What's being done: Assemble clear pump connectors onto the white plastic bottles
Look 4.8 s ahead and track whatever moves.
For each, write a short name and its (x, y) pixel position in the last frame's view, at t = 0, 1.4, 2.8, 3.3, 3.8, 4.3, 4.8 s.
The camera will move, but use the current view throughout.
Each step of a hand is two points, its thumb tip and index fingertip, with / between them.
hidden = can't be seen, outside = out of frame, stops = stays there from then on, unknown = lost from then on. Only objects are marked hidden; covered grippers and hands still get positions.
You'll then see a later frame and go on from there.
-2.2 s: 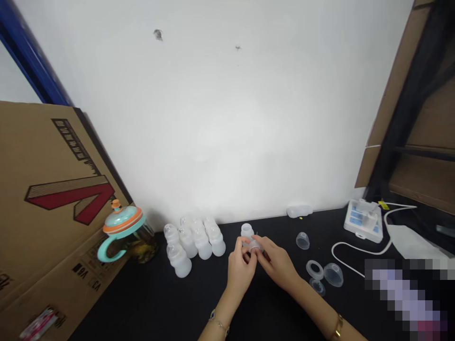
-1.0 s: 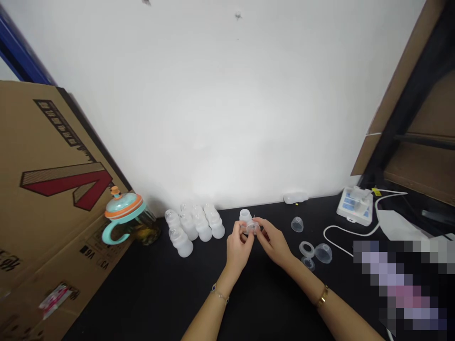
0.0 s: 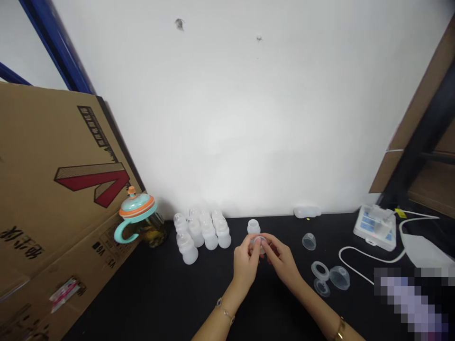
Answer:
right hand: (262, 243)/(256, 239) (263, 243)/(260, 240) (263, 244)/(258, 240) (265, 243)/(260, 234) (263, 244)/(258, 234) (261, 244)/(258, 248) (263, 248)/(262, 253)

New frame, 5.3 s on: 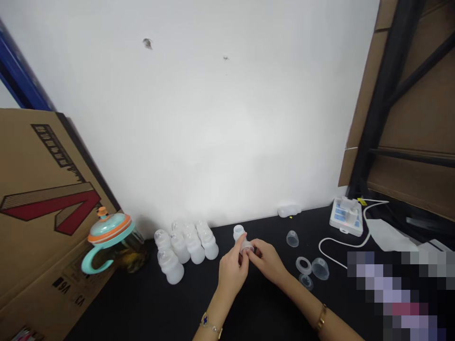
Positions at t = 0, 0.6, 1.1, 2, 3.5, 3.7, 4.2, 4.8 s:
left hand: (244, 251)/(246, 235) (244, 250)/(249, 237) (243, 250)/(248, 236) (244, 250)/(243, 243) stops

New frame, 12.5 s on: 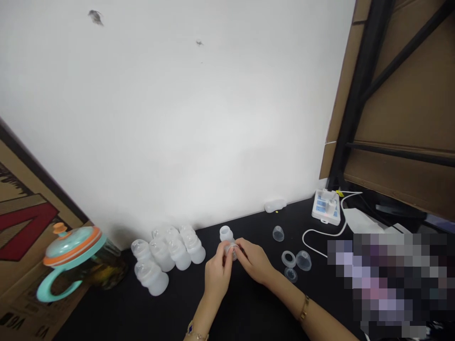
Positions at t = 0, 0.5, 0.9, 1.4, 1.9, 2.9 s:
right hand: (235, 247)/(235, 253) (235, 248)/(240, 257) (236, 249)/(239, 257) (234, 249)/(236, 256) (235, 250)/(239, 257) (238, 252)/(243, 257)

